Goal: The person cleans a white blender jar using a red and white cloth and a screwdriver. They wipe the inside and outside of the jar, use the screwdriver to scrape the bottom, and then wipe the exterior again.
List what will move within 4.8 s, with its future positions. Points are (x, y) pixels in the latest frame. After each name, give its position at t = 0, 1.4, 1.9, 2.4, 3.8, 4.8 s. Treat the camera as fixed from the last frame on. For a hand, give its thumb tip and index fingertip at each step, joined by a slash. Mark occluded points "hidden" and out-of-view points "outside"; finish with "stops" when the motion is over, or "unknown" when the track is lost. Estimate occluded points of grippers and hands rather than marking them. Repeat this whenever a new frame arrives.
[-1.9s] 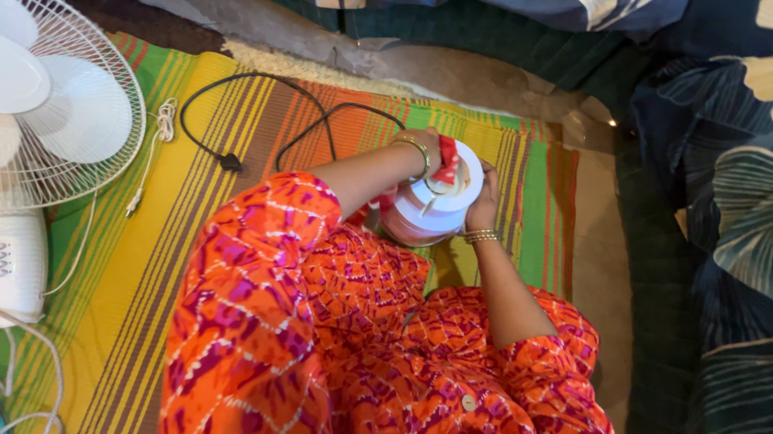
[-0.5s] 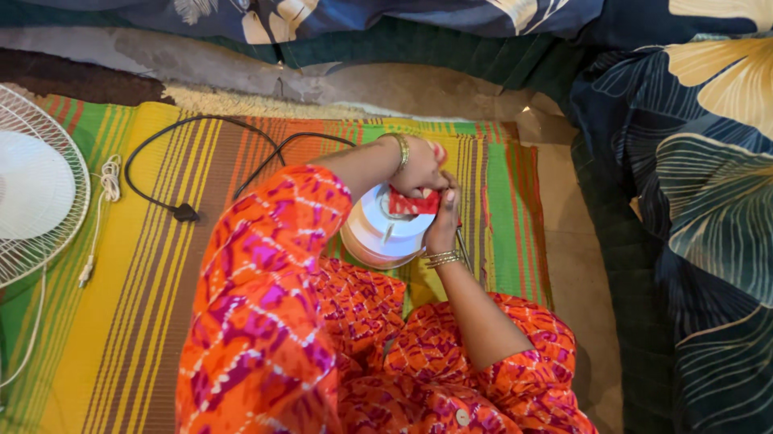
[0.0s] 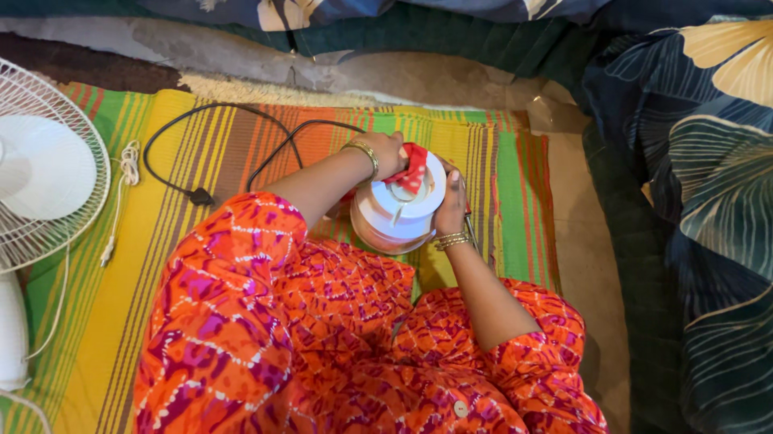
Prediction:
white blender base with black cord: (399, 203) (397, 192) (366, 182) (366, 182) (366, 182) (388, 196)
red and white cloth: (409, 168) (370, 251) (366, 262) (391, 218) (477, 264) (404, 145)
left hand: (407, 159)/(395, 144) (352, 227)/(384, 221) (361, 238)/(391, 235) (382, 192)/(386, 174) (378, 265)/(396, 256) (382, 185)/(378, 159)
right hand: (456, 172)/(436, 160) (453, 169)/(435, 163) (414, 181)/(409, 179) (407, 228)/(385, 227) (404, 256)/(398, 232) (411, 183)/(405, 166)

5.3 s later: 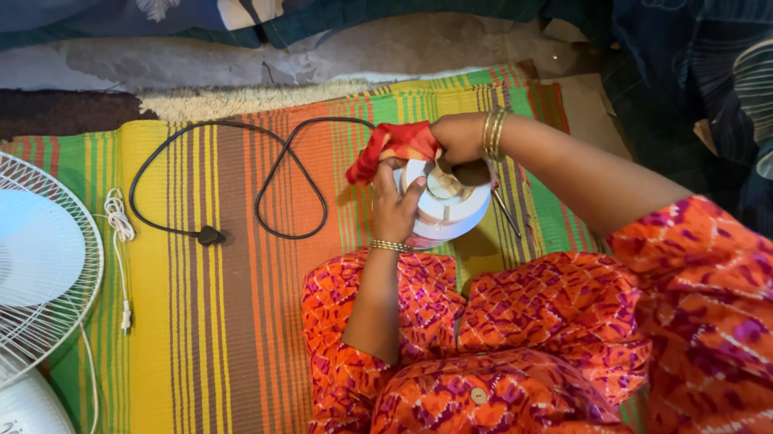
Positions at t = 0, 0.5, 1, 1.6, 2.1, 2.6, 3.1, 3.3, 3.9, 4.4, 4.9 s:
white blender base with black cord: (443, 199) (426, 190) (430, 189) (452, 196) (444, 192) (436, 194) (432, 197) (437, 194) (446, 176) (434, 175) (446, 191)
red and white cloth: (399, 147) (456, 143) (480, 176) (374, 134) (405, 159) (456, 154) (481, 211) (474, 217) (436, 256) (448, 269) (484, 287)
left hand: (423, 179)/(402, 165) (420, 174)/(399, 155) (419, 173)/(407, 150) (398, 188)/(347, 165) (394, 185)/(347, 162) (394, 187)/(352, 160) (391, 187)/(356, 162) (392, 189)/(357, 164) (390, 186)/(358, 172) (386, 205)/(371, 190) (455, 260)/(460, 241)
right hand: (441, 176)/(423, 167) (461, 167)/(483, 161) (462, 173)/(486, 168) (403, 190)/(412, 179) (431, 146)/(438, 140) (461, 160)/(480, 156) (467, 184)/(479, 197) (473, 199)/(474, 212) (429, 259)/(421, 248) (449, 282)/(447, 273) (483, 274)/(461, 271)

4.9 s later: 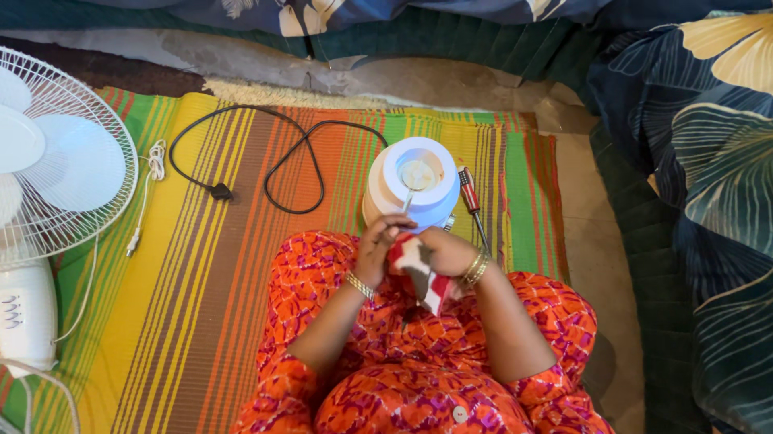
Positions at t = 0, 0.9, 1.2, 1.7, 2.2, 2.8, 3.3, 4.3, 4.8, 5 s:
white blender base with black cord: (412, 187) (412, 187) (412, 187) (405, 173) (411, 162) (428, 166) (423, 176) (428, 172) stops
red and white cloth: (417, 268) (476, 206) (461, 189) (431, 187) (451, 173) (475, 186) (461, 209) (448, 217) (441, 208) (434, 218)
left hand: (392, 231)/(406, 223) (453, 256)/(443, 230) (455, 267)/(451, 246) (352, 167)/(355, 158) (405, 199)/(373, 164) (422, 234)/(397, 180) (417, 231)/(391, 191) (410, 218)/(390, 184) (397, 208)/(394, 187) (394, 207)/(394, 188)
right hand: (420, 258)/(403, 253) (493, 174)/(493, 158) (449, 184)/(463, 174) (410, 212)/(424, 190) (430, 187)/(439, 167) (449, 200)/(456, 189) (445, 226)/(446, 207) (435, 230)/(440, 219) (426, 226)/(426, 221) (429, 233)/(432, 226)

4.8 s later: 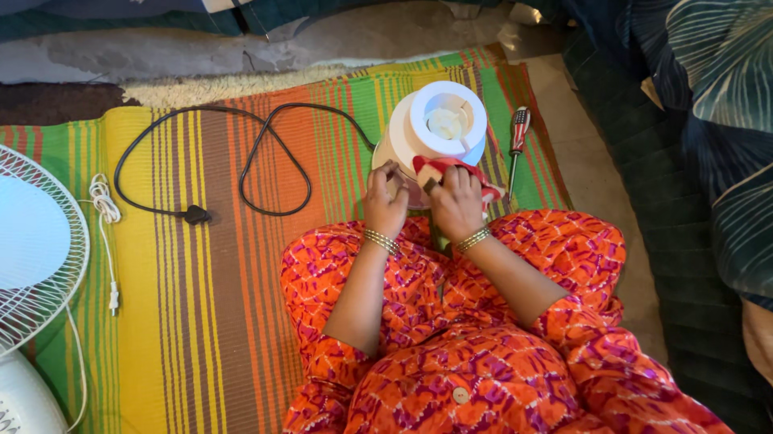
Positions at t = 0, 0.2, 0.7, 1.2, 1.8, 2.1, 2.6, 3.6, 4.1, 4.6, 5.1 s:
white blender base with black cord: (432, 141) (430, 141) (442, 143) (434, 159) (441, 166) (441, 166) (445, 155) (427, 153) stops
red and white cloth: (447, 174) (442, 185) (415, 169) (455, 183) (446, 198) (447, 190) (458, 193) (461, 179) (458, 193) stops
left hand: (403, 186)/(393, 165) (399, 185)/(393, 166) (397, 201)/(398, 187) (397, 221)/(397, 201) (424, 239)/(422, 214) (445, 232)/(442, 203) (460, 157)/(419, 125) (474, 111)/(441, 90) (475, 113)/(445, 90) (469, 118)/(442, 92) (467, 116)/(438, 91)
right hand: (436, 196)/(434, 191) (442, 202)/(442, 195) (411, 181)/(417, 179) (450, 207)/(460, 203) (451, 187)/(441, 171) (447, 200)/(439, 195) (454, 210)/(454, 212) (450, 206)/(460, 204) (443, 212)/(451, 213) (456, 210)/(455, 198) (455, 205)/(457, 197)

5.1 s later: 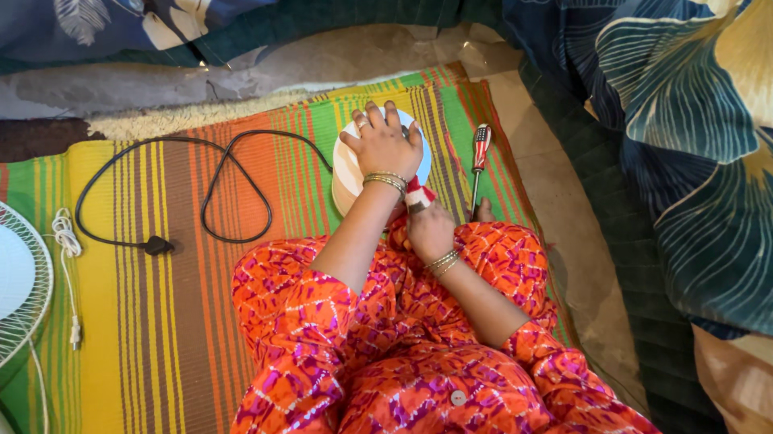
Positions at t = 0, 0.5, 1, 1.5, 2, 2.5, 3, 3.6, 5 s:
white blender base with black cord: (379, 165) (375, 174) (373, 193) (349, 204) (342, 214) (353, 217) (369, 219) (396, 232) (406, 236)
red and white cloth: (418, 199) (421, 202) (436, 201) (400, 202) (391, 245) (394, 233) (402, 220) (451, 243) (422, 232)
left hand: (413, 127)/(386, 103) (420, 131)/(386, 108) (382, 195)/(346, 154) (345, 224)/(299, 194) (365, 257)/(318, 222) (385, 263)/(341, 227) (414, 271)/(377, 237) (455, 306)/(436, 271) (419, 299)/(372, 237)
right hand: (411, 213)/(413, 205) (423, 184)/(425, 186) (467, 160)/(453, 157) (406, 208)/(398, 200) (392, 259)/(396, 259) (402, 252)/(416, 256) (412, 236)/(425, 238) (453, 260)/(450, 251) (429, 253)/(430, 233)

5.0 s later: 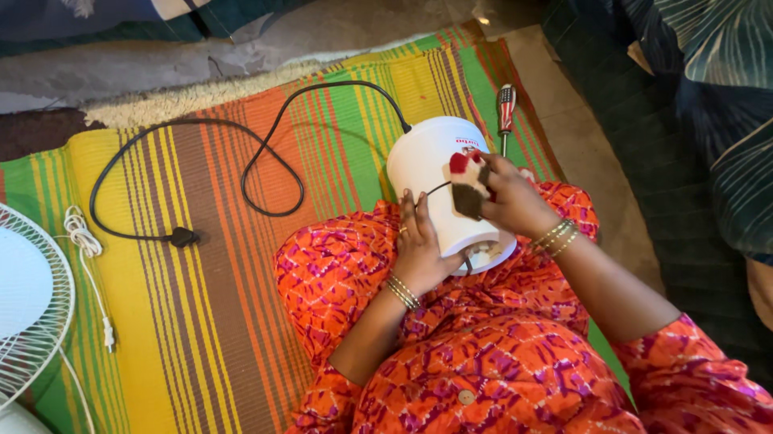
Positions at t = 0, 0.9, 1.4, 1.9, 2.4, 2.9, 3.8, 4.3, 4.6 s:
white blender base with black cord: (447, 190) (450, 195) (448, 192) (457, 196) (466, 199) (461, 188) (438, 168) stops
red and white cloth: (469, 183) (470, 162) (468, 180) (447, 137) (486, 141) (488, 146) (477, 116) (478, 110) (466, 110)
left hand: (472, 253)/(419, 193) (465, 253)/(423, 193) (462, 256)/(419, 195) (468, 256)/(424, 197) (477, 247)/(430, 201) (464, 242)/(422, 202) (396, 191)/(388, 172) (421, 134)/(399, 106) (413, 144)/(386, 115)
right hand: (479, 205)/(477, 184) (473, 176)/(473, 155) (472, 209)/(473, 176) (452, 161)/(451, 138) (489, 132)/(469, 148) (478, 123)/(463, 131) (481, 94)/(468, 92) (488, 92)/(472, 87) (478, 97)/(467, 88)

